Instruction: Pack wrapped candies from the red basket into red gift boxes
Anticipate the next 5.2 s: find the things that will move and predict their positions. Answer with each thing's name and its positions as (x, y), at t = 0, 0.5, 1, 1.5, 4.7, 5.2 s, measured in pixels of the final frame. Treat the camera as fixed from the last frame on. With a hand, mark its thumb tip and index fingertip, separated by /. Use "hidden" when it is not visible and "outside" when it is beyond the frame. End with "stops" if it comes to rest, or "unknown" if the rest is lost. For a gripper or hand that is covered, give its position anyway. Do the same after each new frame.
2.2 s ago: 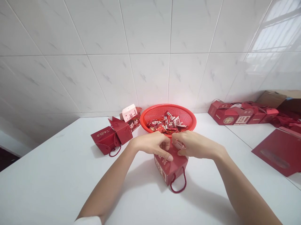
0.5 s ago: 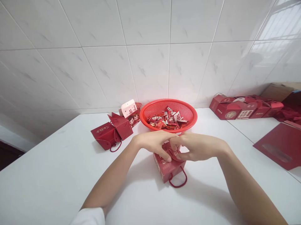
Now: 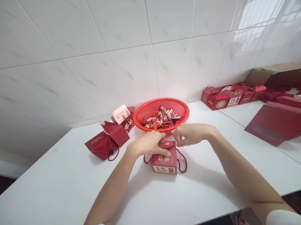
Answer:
red gift box with cord handles and cream label: (164, 159) (164, 158) (164, 155) (160, 151) (239, 101) (243, 101)
left hand: (171, 156)/(160, 145) (171, 155)/(159, 146) (173, 151)/(166, 148) (157, 138)/(162, 124) unknown
right hand: (179, 145)/(182, 146) (186, 161)/(181, 162) (177, 142)/(165, 135) (168, 132)/(162, 130) (230, 99)/(234, 97) unknown

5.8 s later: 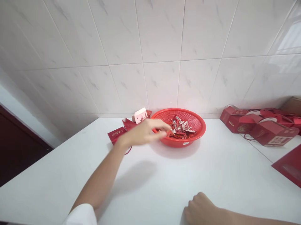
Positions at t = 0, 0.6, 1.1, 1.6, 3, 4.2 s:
red tapered gift box with oval window: (128, 124) (133, 131) (133, 134) (173, 171) stops
left hand: (166, 132)/(171, 132) (127, 121)/(125, 120) (127, 117)/(129, 112) (168, 138)/(176, 136) (175, 138)/(179, 141) (169, 118)/(175, 115)
right hand: (198, 221)/outside outside outside (180, 173)/(175, 154) (184, 159)/(175, 161) (183, 160)/(180, 163)

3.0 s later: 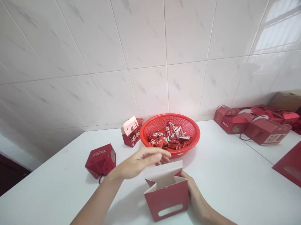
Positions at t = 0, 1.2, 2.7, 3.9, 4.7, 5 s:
red candy packet with couple picture and gold lettering: hidden (163, 122) (198, 151) (193, 158) (197, 153) (196, 154)
left hand: (164, 156)/(171, 158) (162, 126)/(167, 122) (196, 148)/(197, 146) (192, 143)/(186, 153) (194, 152)/(191, 156) (195, 152)/(189, 154)
right hand: (179, 176)/(170, 179) (178, 178)/(176, 181) (203, 150)/(196, 150) (193, 159)/(187, 161) (208, 148)/(197, 149) (208, 146)/(200, 153)

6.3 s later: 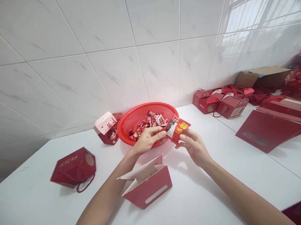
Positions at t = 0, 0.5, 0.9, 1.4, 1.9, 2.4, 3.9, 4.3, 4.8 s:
red plastic basket: (148, 123) (148, 123) (148, 123) (148, 123) (148, 123) (148, 123) (148, 126) (151, 121) (153, 113)
red candy packet with couple picture and gold lettering: (177, 129) (176, 127) (177, 127) (176, 130) (170, 138) (165, 146) hidden hidden (166, 148)
left hand: (169, 132)/(165, 140) (169, 131)/(164, 141) (169, 133)/(165, 141) (170, 134)/(164, 142) (160, 124)/(155, 136) (166, 134)/(164, 133) (173, 155)/(177, 150) (172, 150)/(177, 148) (170, 137)/(168, 139)
right hand: (180, 135)/(174, 129) (176, 139)/(173, 130) (176, 140)/(174, 129) (177, 136)/(173, 130) (173, 143)/(168, 137) (166, 151)/(163, 148) unknown

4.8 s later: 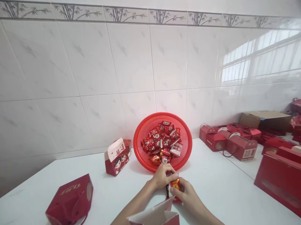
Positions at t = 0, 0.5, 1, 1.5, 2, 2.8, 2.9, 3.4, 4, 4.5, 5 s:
red plastic basket: (163, 143) (165, 141) (162, 139) (160, 140) (162, 150) (162, 152) stops
red candy packet with couple picture and gold lettering: (174, 187) (178, 186) (178, 184) (178, 184) (174, 197) (212, 159) (211, 158) (203, 161) (207, 164) (203, 166) (207, 163)
handful of red wrapped candies: hidden (188, 167) (188, 167) (188, 167) (188, 167) (199, 185) (198, 185) (204, 190) (205, 191) (200, 183) (203, 186)
left hand: (180, 174)/(177, 176) (181, 171)/(183, 172) (166, 172)/(174, 170) (160, 169)/(169, 166) (164, 173)/(171, 170) (198, 201)/(199, 183) (199, 203)/(199, 183) (226, 224)/(213, 188) (216, 216)/(213, 185) (214, 205)/(211, 182) (211, 199)/(207, 192)
right hand: (172, 187)/(172, 187) (174, 184)/(173, 182) (177, 182)/(177, 183) (177, 183)/(178, 186) (171, 199)/(178, 203) (212, 155)/(211, 158) (211, 155)/(210, 158) (203, 157)/(202, 158) (204, 158)/(202, 161) (201, 162)/(202, 164) (206, 159)/(206, 162)

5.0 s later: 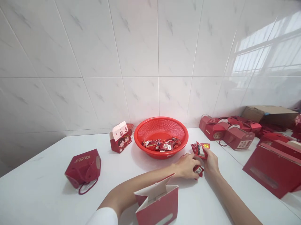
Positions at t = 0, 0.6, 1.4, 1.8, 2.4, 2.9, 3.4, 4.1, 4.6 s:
red plastic basket: (161, 137) (161, 137) (161, 137) (161, 137) (161, 137) (161, 137) (161, 137) (159, 137) (154, 137)
red candy packet with couple picture and gold lettering: (202, 149) (202, 149) (194, 142) (212, 146) (186, 155) (177, 165) (176, 165) (185, 157) (180, 140)
handful of red wrapped candies: (196, 167) (173, 134) hidden hidden hidden hidden hidden hidden hidden
small red wrapped candy: (194, 150) (194, 150) (201, 174) (193, 152) (158, 132) hidden hidden hidden hidden
left hand: (201, 178)/(198, 172) (183, 137)/(181, 125) (196, 176)/(200, 175) (186, 145)/(192, 145) (159, 144)/(163, 137) (166, 150)/(166, 143) (163, 150)/(166, 150) (162, 142)/(162, 145) (167, 147)/(165, 150)
right hand: (201, 146)/(201, 149) (202, 146)/(201, 149) (195, 139)/(192, 140) (212, 142)/(210, 143) (186, 152)/(186, 156) (176, 159)/(173, 161) (175, 160)/(172, 161) (184, 155)/(180, 153) (178, 139)/(176, 136)

